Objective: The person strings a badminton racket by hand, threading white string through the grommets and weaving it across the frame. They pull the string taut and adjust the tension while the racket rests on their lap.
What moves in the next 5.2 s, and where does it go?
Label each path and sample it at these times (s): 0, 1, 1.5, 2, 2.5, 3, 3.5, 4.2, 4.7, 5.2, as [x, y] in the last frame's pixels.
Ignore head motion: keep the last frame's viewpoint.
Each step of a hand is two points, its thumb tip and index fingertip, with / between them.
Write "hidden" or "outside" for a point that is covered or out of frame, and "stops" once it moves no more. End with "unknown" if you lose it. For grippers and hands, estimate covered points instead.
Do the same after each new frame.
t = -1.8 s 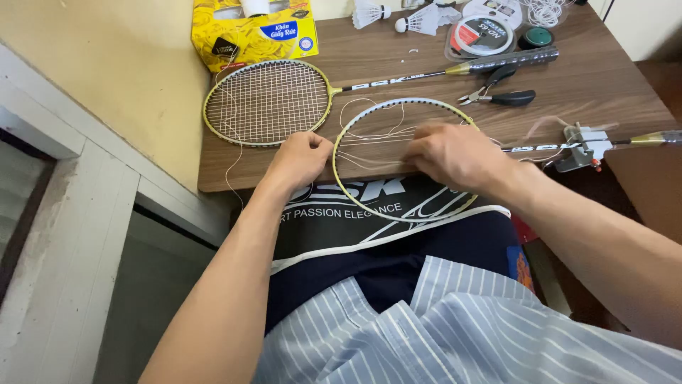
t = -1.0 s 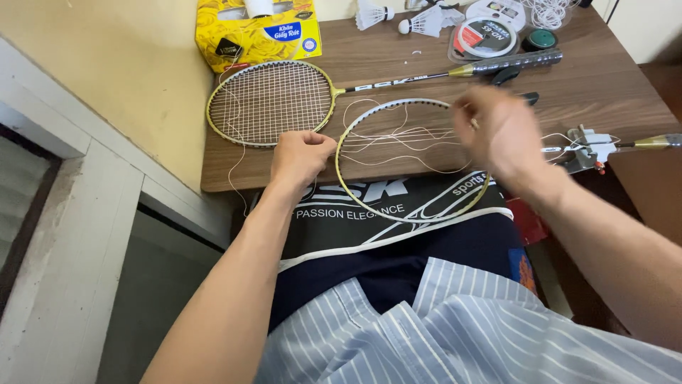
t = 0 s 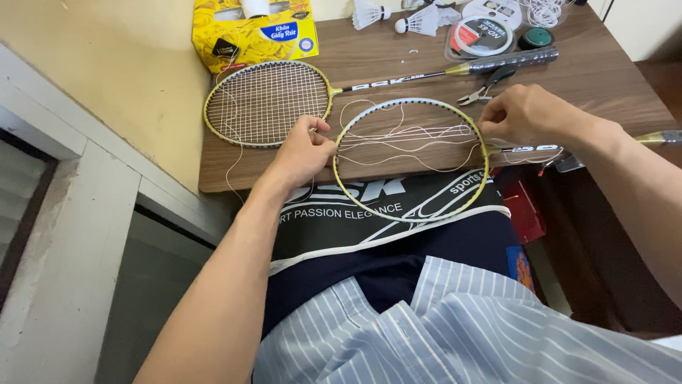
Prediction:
left hand: [334, 148]/[326, 128] [339, 146]/[337, 141] [340, 146]/[338, 136] [337, 135]/[340, 139] [338, 137]/[335, 137] [337, 137]/[335, 138] [336, 136]/[335, 137] [346, 123]/[343, 131] [302, 104]/[308, 109] [245, 96]/[251, 104]
right hand: [485, 127]/[486, 124] [513, 114]/[516, 114] [505, 129]/[510, 132] [499, 126]/[498, 117] [479, 110]/[477, 117] [474, 118]/[476, 124] [501, 109]/[504, 110] [509, 111]/[510, 119] [492, 113]/[496, 111] [474, 121]/[478, 120]

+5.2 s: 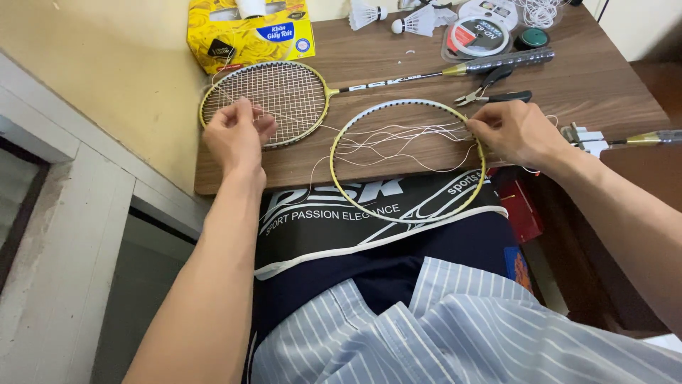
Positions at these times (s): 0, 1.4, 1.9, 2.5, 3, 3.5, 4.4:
left hand: [244, 99]/[251, 107] [320, 140]/[322, 138] [308, 128]/[300, 126] [308, 140]/[309, 135] [285, 131]/[281, 137] [283, 126]/[278, 129] [308, 105]/[312, 108]
right hand: [471, 123]/[475, 122] [470, 118]/[468, 125] [469, 118]/[466, 125] [472, 118]/[470, 127] [474, 117]/[470, 124] [551, 114]/[556, 97] [373, 109]/[368, 97]

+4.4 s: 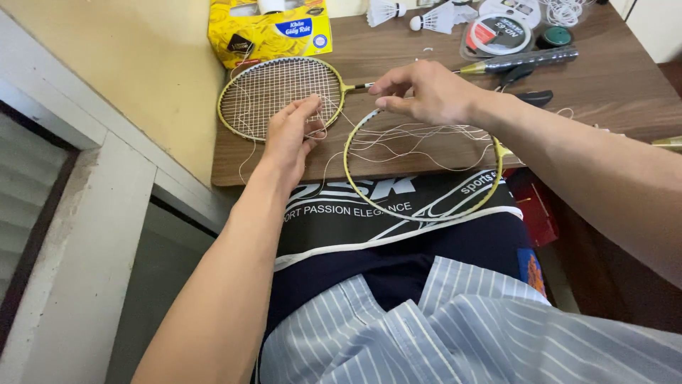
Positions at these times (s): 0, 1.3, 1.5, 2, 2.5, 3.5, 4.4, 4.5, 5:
white racket string: [403, 135] [385, 133] [383, 134] [397, 133] [396, 134] [393, 135] [403, 133] stops
left hand: [314, 99]/[318, 102] [348, 119]/[345, 125] [339, 108]/[346, 118] [323, 108]/[335, 110] [274, 111]/[285, 109] [226, 119]/[234, 113] [335, 114]/[335, 108] [338, 111]/[340, 102] [308, 118]/[315, 117]
right hand: [381, 103]/[375, 91] [330, 99]/[327, 104] [340, 110]/[332, 100] [425, 100]/[419, 96] [424, 102]/[415, 91] [420, 101]/[413, 94] [511, 81]/[506, 72] [507, 82]/[504, 72] [472, 107]/[471, 97]

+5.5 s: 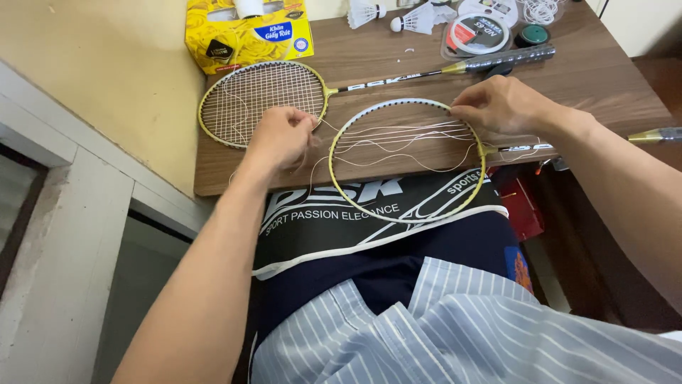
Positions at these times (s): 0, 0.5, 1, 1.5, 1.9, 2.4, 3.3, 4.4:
left hand: [311, 121]/[315, 127] [308, 97]/[311, 109] [291, 98]/[301, 111] [286, 103]/[288, 112] [256, 101]/[260, 114] [221, 99]/[225, 114] [260, 112]/[254, 135] [277, 114]/[286, 110]
right hand: [456, 109]/[458, 105] [453, 111]/[455, 107] [453, 112]/[454, 107] [457, 112]/[458, 111] [457, 113]/[458, 110] [455, 114]/[457, 109] [527, 82]/[520, 97] [522, 131]/[526, 131]

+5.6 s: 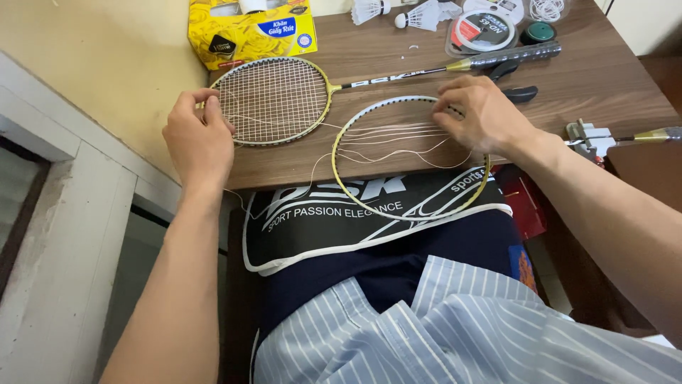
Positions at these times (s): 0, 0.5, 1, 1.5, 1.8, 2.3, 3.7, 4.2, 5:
white racket string: [390, 133] [367, 136] [379, 134] [383, 137] [383, 135] [379, 139] [372, 147] [370, 142] [388, 131]
left hand: [213, 99]/[216, 99] [217, 91]/[226, 87] [238, 119]/[243, 109] [287, 145]/[301, 141] [285, 142]/[298, 139] [237, 122]/[245, 119] [273, 135]/[268, 119] [227, 115]/[226, 90] [285, 101]/[295, 86]
right hand: [438, 118]/[439, 112] [392, 137]/[387, 124] [430, 145]/[425, 133] [416, 166]/[414, 143] [416, 168]/[413, 148] [413, 169]/[410, 151] [313, 195]/[320, 192] [310, 197]/[319, 195] [352, 196]/[339, 170]

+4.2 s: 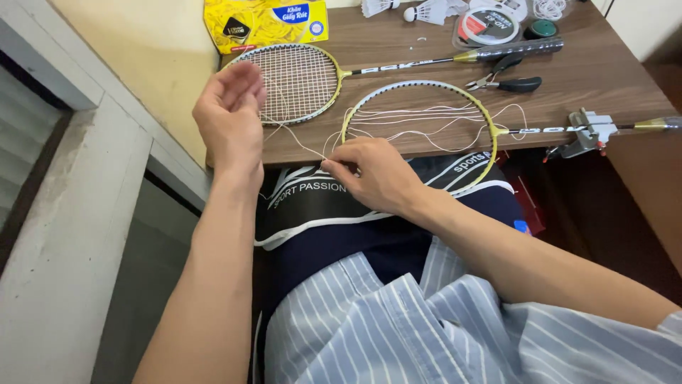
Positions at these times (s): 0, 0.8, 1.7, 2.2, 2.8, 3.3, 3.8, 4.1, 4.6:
white racket string: [384, 122] [400, 115] [378, 118] [378, 118] [379, 121] [398, 120] [376, 124] [371, 116] [367, 112]
left hand: [250, 90]/[250, 67] [302, 86]/[312, 72] [270, 66]/[271, 55] [263, 89]/[281, 115] [245, 113]/[236, 96] [386, 91]/[389, 79] [346, 70]/[352, 67] [340, 66]/[351, 74] [344, 71]/[353, 75]
right hand: [325, 169]/[333, 169] [365, 170]/[354, 145] [360, 38]/[361, 48] [393, 42]/[400, 38] [401, 40]/[405, 41] [370, 53]/[371, 61] [368, 95]/[367, 95] [361, 76]/[359, 81] [361, 76]/[361, 84]

